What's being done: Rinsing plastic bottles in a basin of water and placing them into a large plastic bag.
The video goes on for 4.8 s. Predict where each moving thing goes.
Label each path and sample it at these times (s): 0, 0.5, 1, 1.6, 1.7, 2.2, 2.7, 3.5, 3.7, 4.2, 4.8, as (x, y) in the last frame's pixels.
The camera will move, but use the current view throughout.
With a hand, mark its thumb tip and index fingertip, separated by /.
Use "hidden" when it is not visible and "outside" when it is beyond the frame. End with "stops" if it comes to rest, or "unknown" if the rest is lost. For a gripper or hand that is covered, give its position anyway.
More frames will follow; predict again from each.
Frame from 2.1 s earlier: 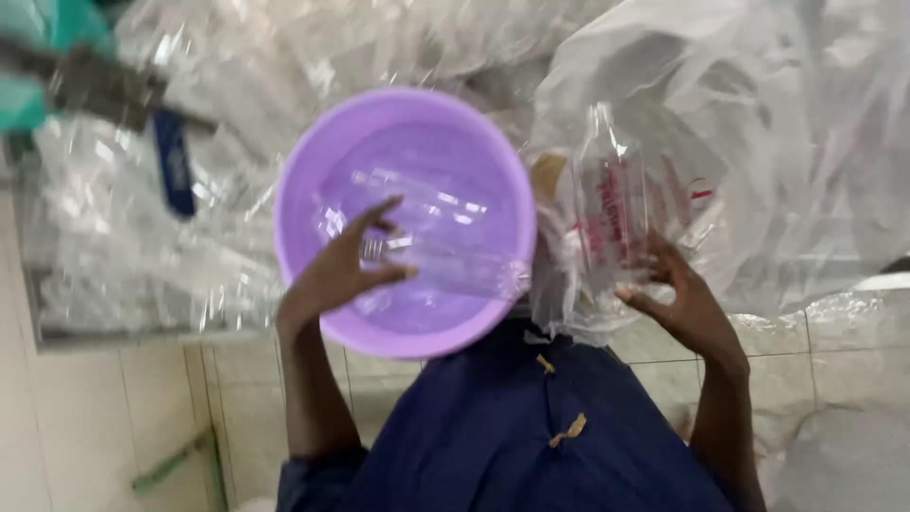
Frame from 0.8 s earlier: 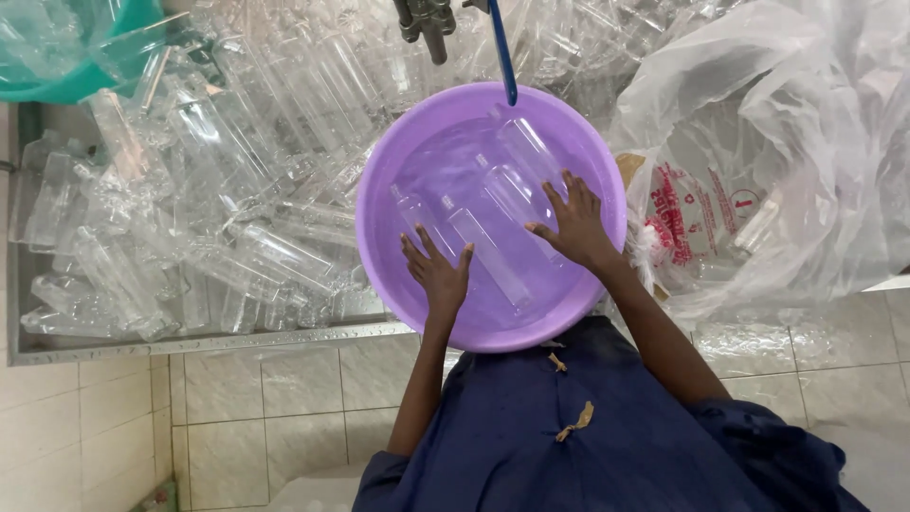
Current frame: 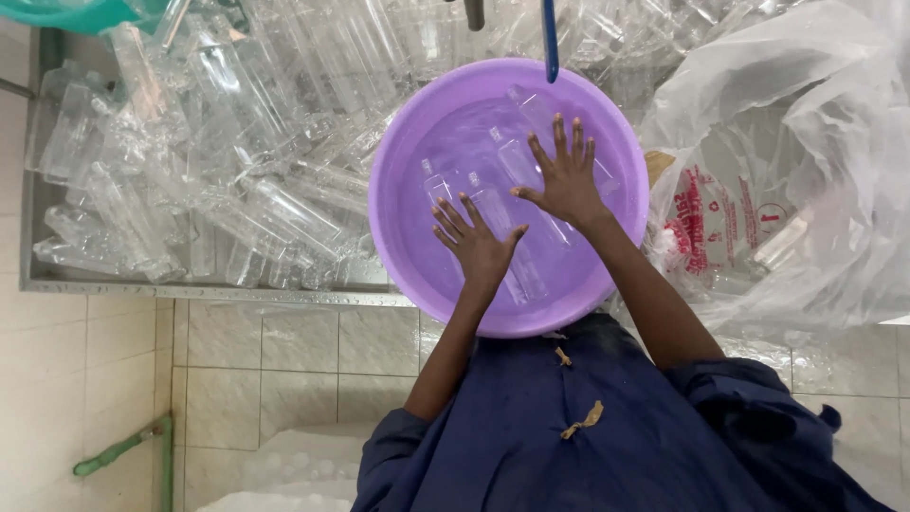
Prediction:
clear plastic bottle: (448, 213) (429, 219) (433, 195) (442, 212) (441, 212) (443, 207) (444, 204) (442, 207) (445, 207) (454, 200) (448, 199)
clear plastic bottle: (502, 239) (479, 213) (470, 182) (480, 204) (475, 206) (478, 203) stops
clear plastic bottle: (530, 185) (535, 205) (529, 194) (522, 200) stops
clear plastic bottle: (562, 142) (568, 159) (560, 155) (558, 184) (556, 184) (557, 188) (552, 188) (553, 191) (557, 189) (564, 192) (567, 192)
left hand: (529, 230)/(461, 196) (502, 214)/(442, 192) (495, 187)/(428, 173) (503, 207)/(460, 181) (499, 211)/(457, 183) (504, 205)/(460, 182) (506, 200)/(465, 177) stops
right hand: (508, 194)/(529, 135) (519, 201)/(548, 166) (513, 191)/(537, 151) (505, 195)/(532, 155) (507, 197)/(534, 158) (503, 202)/(530, 163) (504, 205)/(531, 164) (505, 206)/(539, 173) (503, 205)/(536, 166) stops

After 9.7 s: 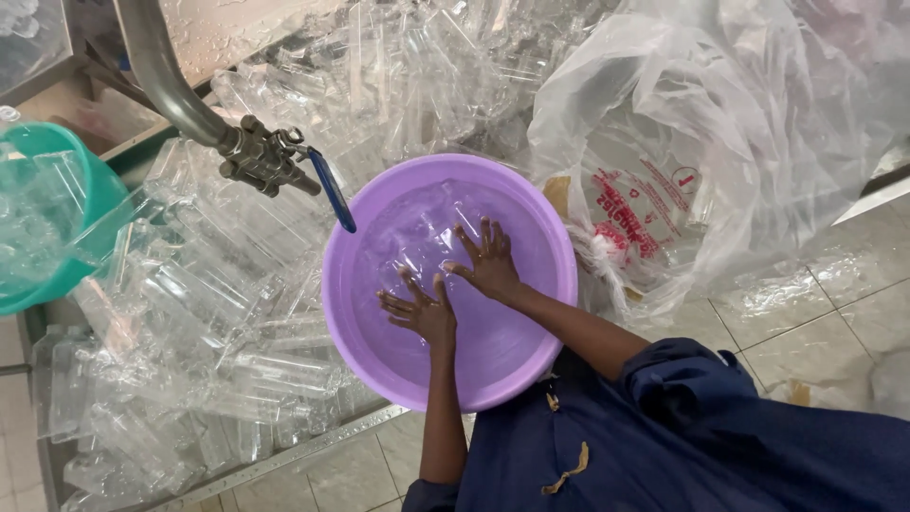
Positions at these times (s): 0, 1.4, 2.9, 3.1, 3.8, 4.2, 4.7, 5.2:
clear plastic bottle: (394, 289) hidden hidden hidden hidden hidden (423, 322) (423, 322)
clear plastic bottle: (424, 270) (468, 346) (479, 348) (484, 340) (526, 328) (525, 340) (452, 357) (402, 356)
clear plastic bottle: (455, 249) (522, 331) (541, 341) (546, 325) (576, 308) (586, 313) (520, 336) (492, 336)
clear plastic bottle: (483, 239) hidden hidden hidden hidden (433, 253) stops
left hand: (440, 277)/(399, 272) (439, 324)/(487, 304) (458, 329)/(490, 310) (464, 321)/(497, 313) (500, 303)/(534, 310) (495, 318)/(508, 315) (405, 338)/(484, 333) (362, 332)/(450, 336)
right hand: (447, 268)/(458, 226) (514, 321)/(494, 295) (537, 325)/(519, 297) (543, 314)/(518, 291) (597, 312)/(577, 310) (594, 280)/(557, 296) (523, 308)/(486, 327) (496, 300)/(455, 327)

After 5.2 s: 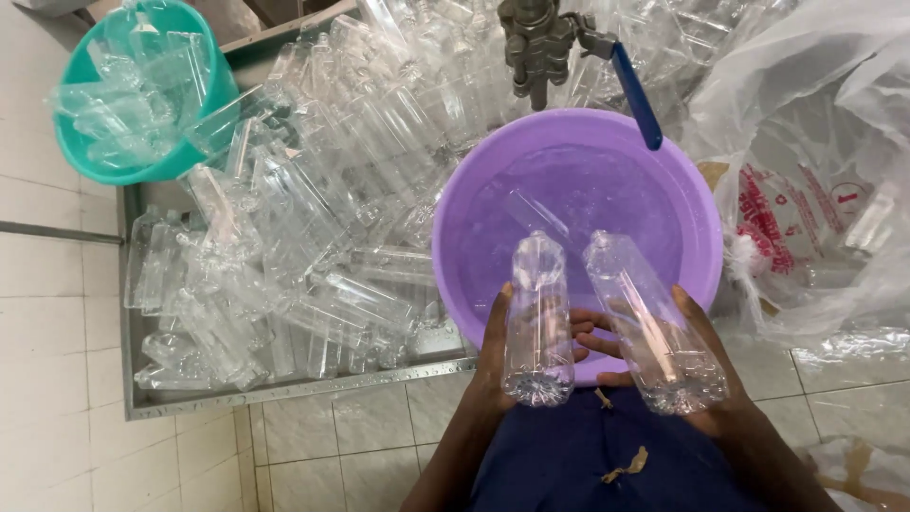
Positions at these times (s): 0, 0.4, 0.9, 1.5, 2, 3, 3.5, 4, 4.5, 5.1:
clear plastic bottle: (557, 292) (557, 292) (557, 292) (557, 292) (558, 275) (614, 324) (640, 318) (678, 298) (674, 348) (641, 318)
clear plastic bottle: (539, 321) (544, 332) (464, 108) hidden hidden hidden hidden hidden hidden hidden
clear plastic bottle: (651, 324) (605, 332) (513, 96) hidden hidden hidden hidden hidden hidden hidden
clear plastic bottle: (543, 225) (543, 225) (543, 225) (543, 225) (575, 246) (649, 294) (641, 307) (639, 293) (637, 344) (643, 324)
left hand: (505, 288)/(592, 313) (506, 299)/(526, 297) (460, 118)/(424, 119) (570, 312)/(574, 321) (536, 259)/(546, 262) (576, 293)/(600, 286) (576, 286)/(626, 295) (589, 246)/(626, 282) (579, 291)/(608, 304) (561, 281)/(614, 303)
right hand: (678, 288)/(597, 305) (629, 317)/(621, 302) (527, 112)/(567, 74) (557, 254)/(561, 193) (582, 269)/(575, 243) (723, 387)/(672, 306) (679, 339)/(655, 311) (654, 278)/(625, 267) (653, 324)/(618, 321) (673, 321)/(644, 329)

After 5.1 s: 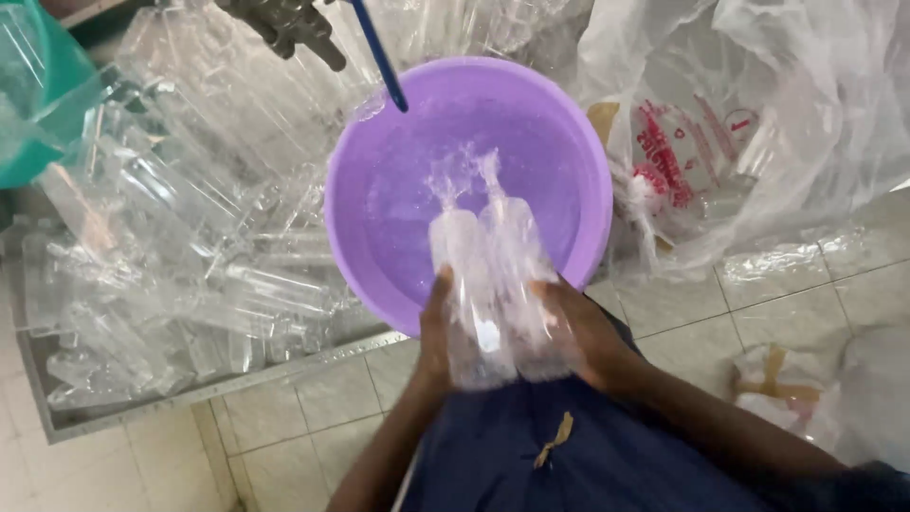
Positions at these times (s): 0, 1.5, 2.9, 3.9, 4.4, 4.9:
purple plastic basin: (468, 202) (468, 202) (484, 207) (668, 136) (665, 144) (665, 144)
clear plastic bottle: (469, 296) (423, 282) (369, 263) (537, 208) (468, 245) hidden
clear plastic bottle: (529, 284) (497, 270) (655, 162) (874, 77) (584, 216) hidden
left hand: (437, 255)/(499, 268) (377, 252)/(471, 264) (360, 258)/(356, 248) (545, 214)/(516, 197) (463, 229)/(462, 243) (483, 260)/(470, 249)
right hand: (542, 283)/(524, 292) (529, 235)/(458, 264) (675, 163)/(642, 163) (904, 68)/(878, 83) (604, 246)/(588, 192) (714, 188)/(715, 187)

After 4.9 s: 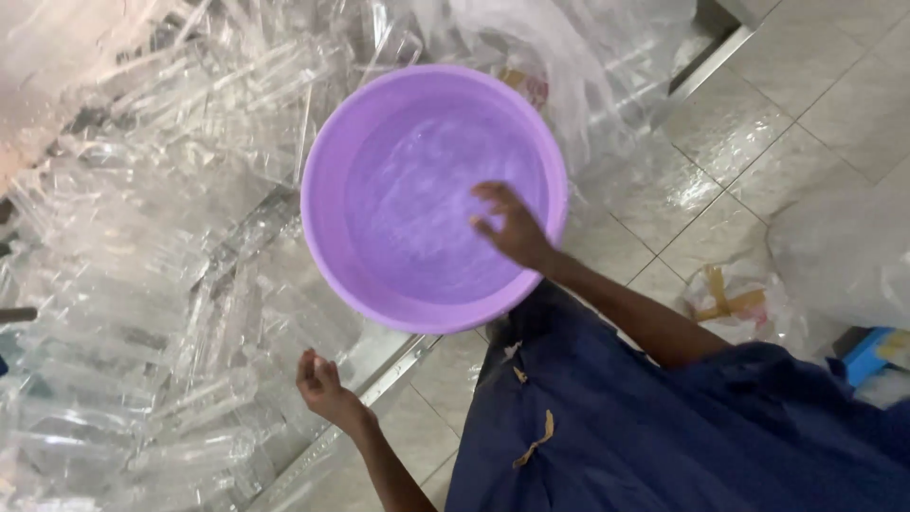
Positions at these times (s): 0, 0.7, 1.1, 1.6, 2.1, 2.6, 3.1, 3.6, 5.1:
large translucent plastic bag with red print: (569, 78) (591, 15) outside (601, 52) (579, 44) (614, 10) stops
clear plastic bottle: hidden hidden hidden hidden hidden (614, 29) (497, 169) (414, 221) (404, 179)
clear plastic bottle: hidden hidden hidden hidden hidden hidden hidden (625, 66) (444, 129)
left hand: (317, 362)/(308, 355) (549, 56)/(499, 46) outside/(564, 2) outside (628, 31)/(578, 23) (592, 40)/(572, 58) (468, 175)/(473, 165) (443, 215)/(398, 249) (499, 185)/(461, 224)
right hand: (471, 219)/(474, 216) outside outside outside outside (653, 68)/outside (574, 118)/(548, 101) (639, 78)/(645, 1) (634, 46)/(614, 17)

